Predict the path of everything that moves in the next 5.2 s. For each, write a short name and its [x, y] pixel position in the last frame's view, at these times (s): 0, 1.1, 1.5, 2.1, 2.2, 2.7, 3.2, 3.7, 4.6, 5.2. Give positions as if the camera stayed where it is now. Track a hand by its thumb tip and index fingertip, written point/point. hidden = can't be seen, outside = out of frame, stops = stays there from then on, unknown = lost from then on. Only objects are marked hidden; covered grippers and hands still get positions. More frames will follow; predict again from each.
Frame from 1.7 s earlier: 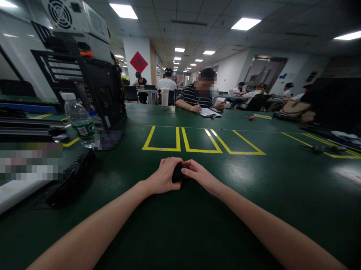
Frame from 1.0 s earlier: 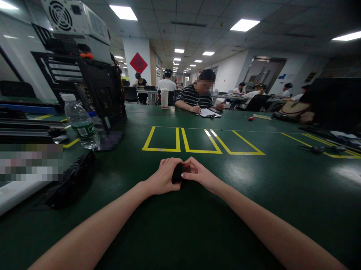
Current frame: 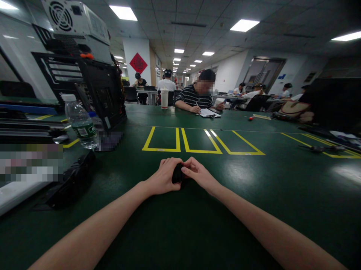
right hand: [184, 168]/[184, 168] [184, 176]/[184, 169] [183, 169]/[182, 167] [184, 170]/[182, 166] [184, 171]/[182, 167] [184, 169]/[182, 167] [184, 171]/[184, 168] [184, 177]/[184, 168] [183, 172]/[182, 167] [184, 172]/[182, 167]

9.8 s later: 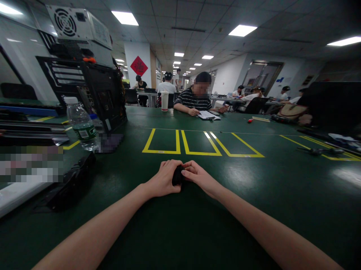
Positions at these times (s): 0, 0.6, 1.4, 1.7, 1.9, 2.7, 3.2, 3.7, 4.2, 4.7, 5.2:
right hand: [184, 172]/[182, 168] [184, 171]/[183, 169] [184, 172]/[182, 169] [183, 176]/[183, 171] [184, 181]/[184, 170] [183, 180]/[182, 170] [184, 176]/[184, 169] [180, 177]/[180, 170] [181, 178]/[180, 170] [181, 178]/[181, 170] [182, 173]/[181, 170]

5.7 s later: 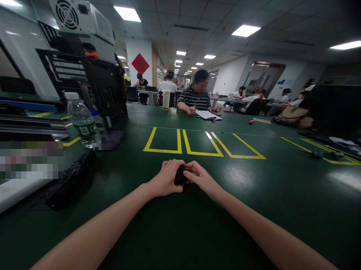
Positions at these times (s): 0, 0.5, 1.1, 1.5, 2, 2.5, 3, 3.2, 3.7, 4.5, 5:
right hand: [185, 172]/[185, 170] [187, 175]/[186, 171] [186, 174]/[186, 171] [186, 174]/[184, 170] [186, 173]/[185, 169] [186, 176]/[185, 169] [186, 176]/[186, 170] [187, 177]/[186, 170] [186, 176]/[185, 168] [187, 181]/[187, 170] [186, 182]/[187, 171]

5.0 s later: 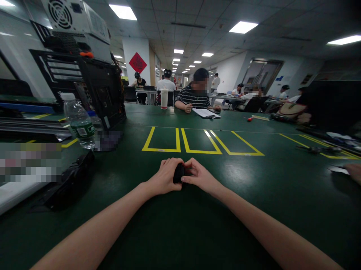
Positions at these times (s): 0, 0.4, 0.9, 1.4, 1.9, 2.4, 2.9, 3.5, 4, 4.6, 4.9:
right hand: [183, 180]/[185, 169] [184, 173]/[183, 168] [184, 171]/[183, 166] [184, 174]/[184, 167] [184, 172]/[184, 168] [185, 172]/[185, 168] [185, 176]/[185, 168] [184, 176]/[185, 168] [184, 179]/[184, 168] [184, 178]/[185, 168] [184, 171]/[183, 166]

